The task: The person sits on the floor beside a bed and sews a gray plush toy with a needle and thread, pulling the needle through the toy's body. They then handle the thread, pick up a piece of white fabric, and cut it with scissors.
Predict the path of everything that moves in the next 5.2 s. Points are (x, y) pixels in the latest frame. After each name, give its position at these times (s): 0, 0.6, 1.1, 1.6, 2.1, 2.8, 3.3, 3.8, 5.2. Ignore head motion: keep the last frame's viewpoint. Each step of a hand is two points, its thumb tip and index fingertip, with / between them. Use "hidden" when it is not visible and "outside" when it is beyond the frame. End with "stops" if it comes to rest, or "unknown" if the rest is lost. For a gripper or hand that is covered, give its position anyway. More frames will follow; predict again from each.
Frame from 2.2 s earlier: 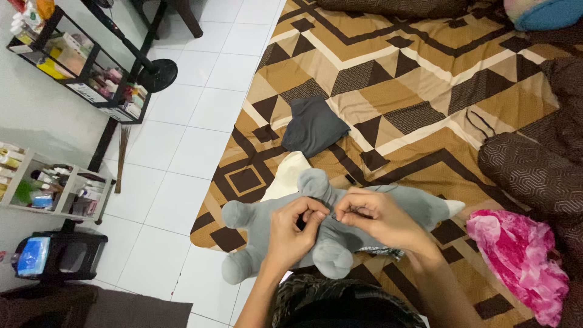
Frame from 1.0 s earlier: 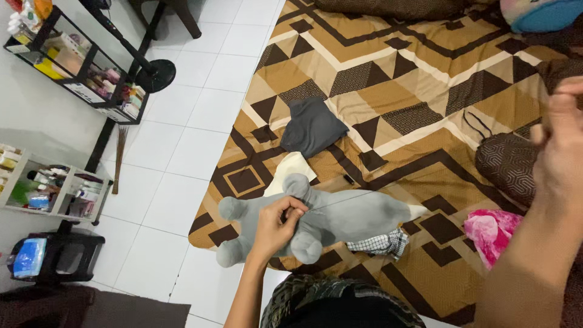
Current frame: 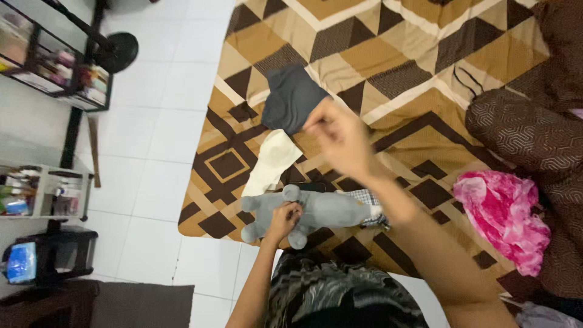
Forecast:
gray plush rhino toy: (308, 212) (315, 205) (308, 213) (309, 208) (311, 199) (133, 243) outside outside outside
sewing needle with dark thread: (306, 128) (316, 185) (320, 207) (328, 188) (306, 192) (155, 177) outside outside outside
left hand: (300, 214)/(300, 211) (315, 202)/(315, 202) (318, 202)/(318, 201) (326, 204)/(320, 199) (302, 201)/(300, 200) (120, 239)/(120, 231) outside outside outside
right hand: (313, 130)/(311, 128) (334, 134)/(338, 122) (320, 206)/(324, 211) (326, 185)/(326, 186) (308, 190)/(310, 188) (99, 232)/(97, 224) outside outside outside

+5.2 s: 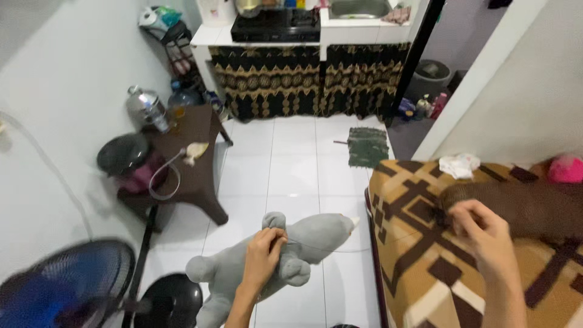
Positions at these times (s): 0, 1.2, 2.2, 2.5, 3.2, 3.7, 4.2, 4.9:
gray plush rhino toy: (273, 260) (325, 86) (328, 84) (327, 98) (371, 211) outside outside hidden
sewing needle with dark thread: (448, 215) (334, 85) (338, 78) (342, 90) (371, 201) outside hidden hidden
left hand: (283, 238)/(282, 236) (328, 79)/(327, 79) (333, 77)/(332, 78) (334, 90)/(333, 90) (375, 207)/(367, 195) outside outside unknown
right hand: (457, 210)/(452, 214) (337, 85)/(341, 89) (340, 79)/(342, 82) (344, 91)/(347, 91) (373, 204)/(376, 198) outside outside unknown

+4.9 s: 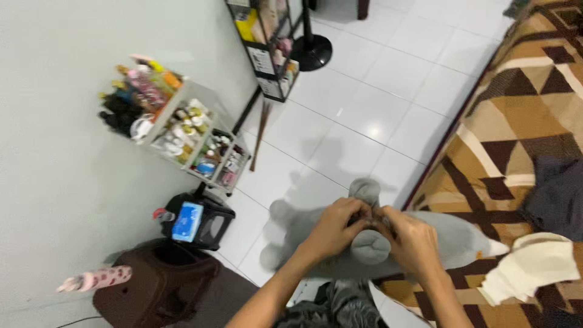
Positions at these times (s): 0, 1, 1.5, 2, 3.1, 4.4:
gray plush rhino toy: (373, 241) outside outside hidden hidden hidden
left hand: (368, 223)/(365, 215) outside outside unknown
right hand: (376, 223)/(381, 214) outside unknown

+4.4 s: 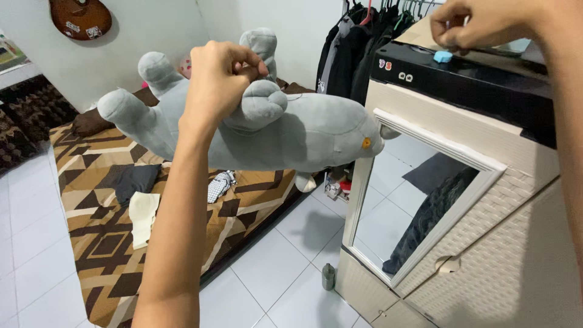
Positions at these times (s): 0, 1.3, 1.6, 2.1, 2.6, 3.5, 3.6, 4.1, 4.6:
gray plush rhino toy: (251, 126) (172, 199) (186, 212) (191, 206) (176, 214) (180, 212) stops
black-handled scissors: hidden hidden (188, 158) (168, 137) (186, 156) (220, 173) (225, 178) (199, 176) (184, 199)
left hand: (250, 70)/(261, 64) (174, 184)/(164, 176) (176, 204)/(167, 198) (185, 208)/(186, 205) (177, 209)/(178, 208) (176, 212)/(175, 212) (175, 216)/(176, 217) (170, 215)/(171, 215) (169, 213)/(171, 214)
right hand: (453, 44)/(450, 44) (182, 183)/(181, 172) (185, 160)/(182, 157) (152, 134)/(155, 135) (177, 152)/(178, 153) (213, 166)/(215, 171) (220, 175)/(223, 177) (201, 180)/(197, 180) (191, 190)/(188, 195)

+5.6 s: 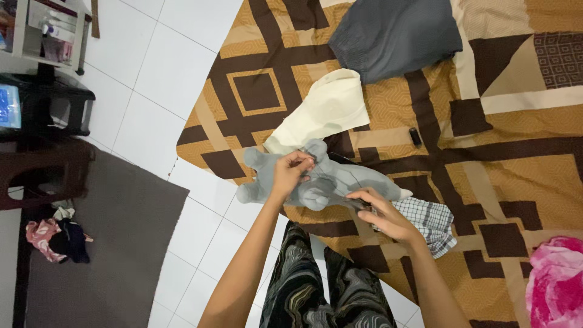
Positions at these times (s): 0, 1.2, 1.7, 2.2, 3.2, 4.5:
gray plush rhino toy: (321, 180) (317, 179) (318, 179) (317, 180) (328, 182) (440, 202)
black-handled scissors: (351, 200) (332, 186) (331, 184) (332, 185) (414, 214) hidden
left hand: (311, 160)/(312, 160) (319, 160)/(317, 157) (322, 164)/(319, 160) (323, 167)/(320, 161) (300, 150)/(298, 151) (117, 176)/(128, 177)
right hand: (361, 215)/(349, 201) (344, 207)/(343, 186) (338, 203)/(338, 184) (337, 200)/(336, 180) (397, 222)/(401, 204) (470, 255)/(457, 235)

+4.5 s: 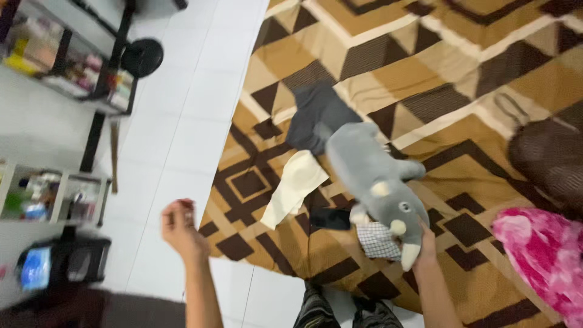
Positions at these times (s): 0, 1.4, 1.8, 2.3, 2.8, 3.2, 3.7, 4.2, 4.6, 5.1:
gray plush rhino toy: (375, 184) (493, 236) stops
sewing needle with dark thread: hidden (496, 251) (461, 269) (470, 268) (530, 268) (511, 255) (392, 287) (424, 310) (407, 321) (410, 324)
left hand: (175, 204)/(180, 204) (447, 229)/(465, 219) (401, 242)/(409, 238) (315, 224)/(324, 223) (298, 226)/(311, 222) (276, 231)/(286, 227) (389, 282)/(398, 267) (392, 296)/(394, 294) (399, 314)/(397, 312) (394, 308)/(404, 306)
right hand: (420, 218)/(410, 212) (497, 277)/(521, 256) (460, 276)/(467, 268) (474, 267)/(474, 264) (539, 266)/(550, 267) (520, 252)/(522, 251) (405, 309)/(408, 297) outside/(447, 318) outside outside

